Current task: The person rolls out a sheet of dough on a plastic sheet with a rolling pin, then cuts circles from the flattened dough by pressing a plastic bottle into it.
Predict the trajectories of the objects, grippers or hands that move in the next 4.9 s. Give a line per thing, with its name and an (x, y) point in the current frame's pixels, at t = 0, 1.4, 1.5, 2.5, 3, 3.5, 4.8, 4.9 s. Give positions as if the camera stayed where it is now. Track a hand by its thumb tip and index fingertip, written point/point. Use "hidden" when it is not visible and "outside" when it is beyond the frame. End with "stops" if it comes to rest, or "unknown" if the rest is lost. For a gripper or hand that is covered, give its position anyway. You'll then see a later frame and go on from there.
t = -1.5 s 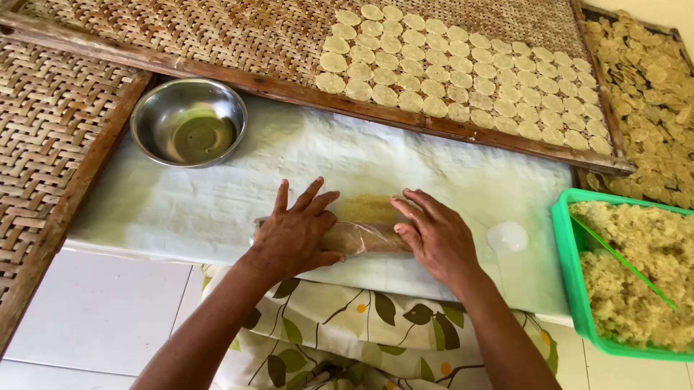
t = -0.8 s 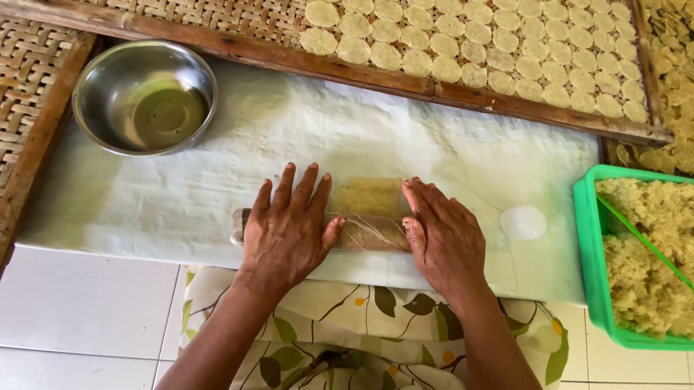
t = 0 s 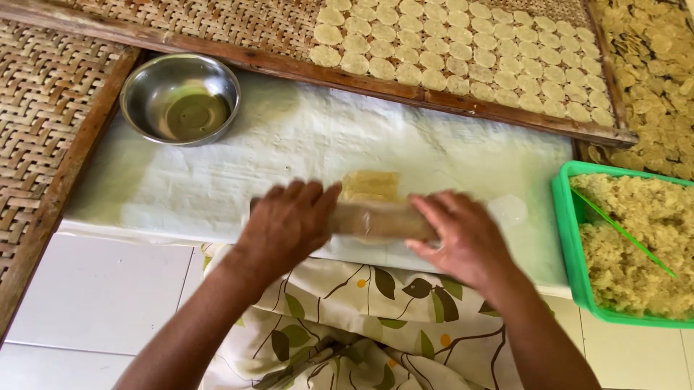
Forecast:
plastic-wrapped wooden rolling pin: (367, 219) (358, 217) (357, 222) (362, 201) (367, 225) (365, 177) (368, 208) (365, 201)
left hand: (327, 224)/(334, 184) (338, 212)/(326, 173) (340, 225)/(327, 182) (342, 180)/(338, 147) (359, 245)/(341, 192) (331, 209)/(316, 161) (359, 223)/(343, 173) (356, 182)/(339, 143)
right hand: (409, 249)/(412, 199) (402, 215)/(400, 182) (402, 228)/(407, 193) (403, 183)/(395, 154) (404, 236)/(412, 196) (388, 260)/(394, 237) (403, 193)/(398, 172) (402, 176)/(396, 157)

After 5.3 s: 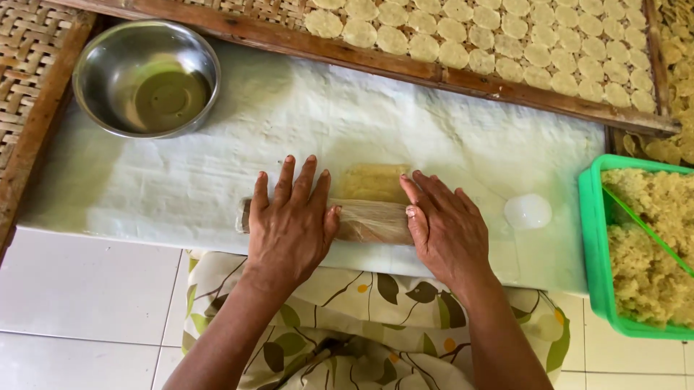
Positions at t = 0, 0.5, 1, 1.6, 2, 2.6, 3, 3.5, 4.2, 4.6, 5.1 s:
plastic-wrapped wooden rolling pin: (358, 220) (360, 215) (360, 230) (358, 261) (368, 229) (351, 215) (343, 233) (349, 272) (375, 220) (377, 231) (381, 269)
left hand: (333, 209)/(323, 174) (333, 184)/(332, 136) (331, 213)/(323, 175) (324, 277)/(325, 231) (331, 242)/(337, 194) (345, 174)/(340, 131) (327, 194)/(316, 155) (334, 287)/(312, 218) (352, 254)/(336, 190) (364, 211)/(345, 164) (364, 299)/(351, 230)
right hand: (412, 208)/(406, 176) (412, 196)/(400, 164) (414, 217)/(404, 184) (400, 290)/(402, 240) (401, 266)/(409, 217) (396, 211)/(382, 182) (386, 228)/(375, 191) (376, 309)/(388, 256) (414, 248)/(411, 194) (417, 207)/(410, 176) (412, 294)/(426, 235)

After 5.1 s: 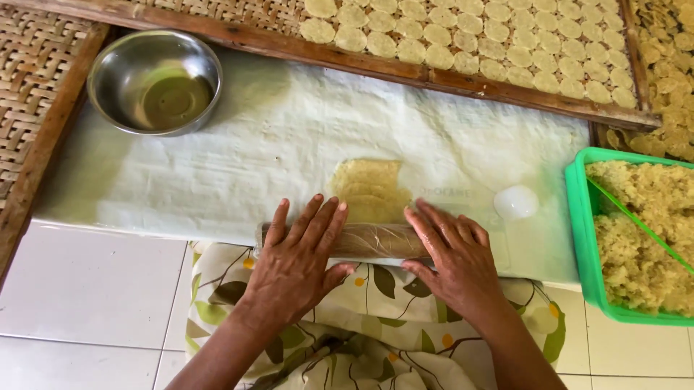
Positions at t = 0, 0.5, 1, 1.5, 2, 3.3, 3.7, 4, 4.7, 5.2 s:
plastic-wrapped wooden rolling pin: (371, 241) (361, 218) (362, 188) (359, 203) (359, 217) (356, 223) (360, 241) (362, 236) (363, 184) (360, 201)
left hand: (355, 267)/(343, 205) (320, 197)/(317, 159) (318, 145)/(327, 95) (322, 173)/(322, 137) (319, 204)/(314, 163) (319, 208)/(312, 169) (318, 250)/(311, 199) (329, 236)/(312, 186) (335, 140)/(328, 99) (326, 172)/(319, 138)
right hand: (402, 265)/(411, 208) (399, 227)/(403, 190) (401, 154)/(393, 131) (399, 179)/(391, 154) (400, 207)/(403, 172) (401, 215)/(398, 181) (393, 260)/(409, 215) (393, 243)/(409, 199) (388, 147)/(383, 119) (393, 175)/(380, 150)

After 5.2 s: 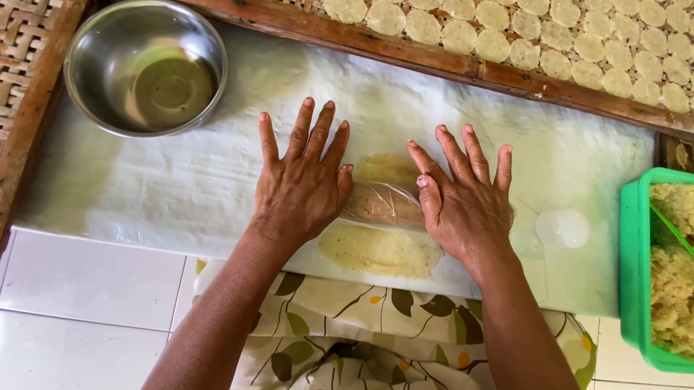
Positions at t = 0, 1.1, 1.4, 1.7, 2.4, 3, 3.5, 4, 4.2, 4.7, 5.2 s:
plastic-wrapped wooden rolling pin: (384, 206) (379, 251) (407, 235) (384, 252) (385, 251) (386, 247) (387, 246) (389, 253) (387, 245) (374, 206) (376, 215)
left hand: (346, 170)/(341, 125) (328, 266)/(330, 220) (354, 243)/(360, 187) (366, 266)/(343, 204) (357, 229)/(346, 178) (357, 264)/(343, 210) (376, 228)/(359, 168) (376, 269)/(354, 212) (354, 275)/(337, 220) (378, 198)/(352, 135) (378, 214)/(350, 161)
right hand: (427, 179)/(414, 145) (414, 280)/(407, 223) (451, 273)/(459, 212) (414, 273)/(424, 224) (415, 257)/(424, 206) (421, 280)/(427, 224) (419, 257)/(427, 203) (411, 285)/(423, 226) (421, 276)/(416, 222) (403, 160)/(397, 126) (419, 170)/(400, 142)

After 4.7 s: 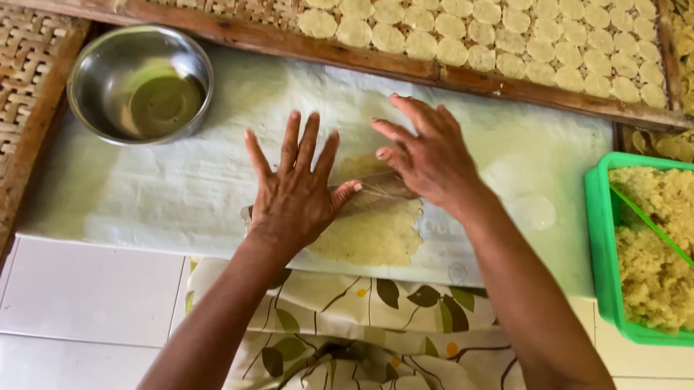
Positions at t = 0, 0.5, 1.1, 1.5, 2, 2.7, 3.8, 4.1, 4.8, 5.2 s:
plastic-wrapped wooden rolling pin: (358, 197) (360, 206) (373, 223) (385, 227) (375, 216) (373, 166) (369, 234) (373, 206) (373, 207) (374, 221)
left hand: (359, 187)/(332, 132) (361, 203)/(333, 157) (375, 256)/(359, 199) (327, 243)/(370, 194) (359, 243)/(359, 179) (364, 128)/(367, 77) (367, 249)/(345, 191) (371, 183)/(365, 136) (358, 174)/(348, 130) (353, 202)/(346, 159)
right hand: (381, 152)/(375, 123) (398, 161)/(379, 137) (421, 208)/(417, 169) (425, 250)/(414, 199) (410, 240)/(421, 194) (415, 136)/(405, 105) (401, 251)/(412, 202) (407, 192)/(406, 152) (407, 189)/(403, 151) (408, 212)/(411, 169)

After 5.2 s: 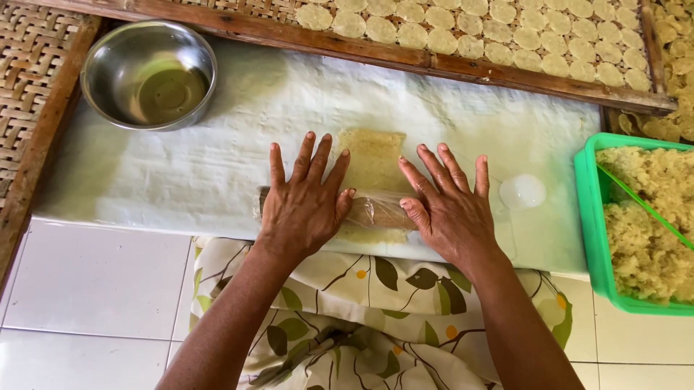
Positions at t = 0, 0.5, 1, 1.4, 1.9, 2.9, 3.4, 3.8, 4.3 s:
plastic-wrapped wooden rolling pin: (371, 210) (368, 242) (371, 199) (372, 161) (372, 177) (360, 212) (360, 212) (363, 212) (367, 182)
flattened yellow dough sheet: (371, 181) (371, 181) (371, 181) (371, 181) (371, 181) (366, 186) (365, 186) (370, 227) (370, 227)
left hand: (350, 192)/(343, 152) (349, 262)/(335, 204) (355, 220)/(340, 159) (361, 127)/(358, 78) (355, 159)/(340, 123) (341, 232)/(330, 183) (339, 232)/(329, 183) (333, 233)/(331, 185) (355, 202)/(333, 147)
right hand: (403, 200)/(405, 159) (399, 263)/(414, 207) (400, 226)/(407, 173) (402, 142)/(402, 105) (393, 173)/(398, 129) (387, 174)/(385, 166) (398, 180)/(381, 177) (393, 248)/(394, 193) (397, 196)/(400, 159)

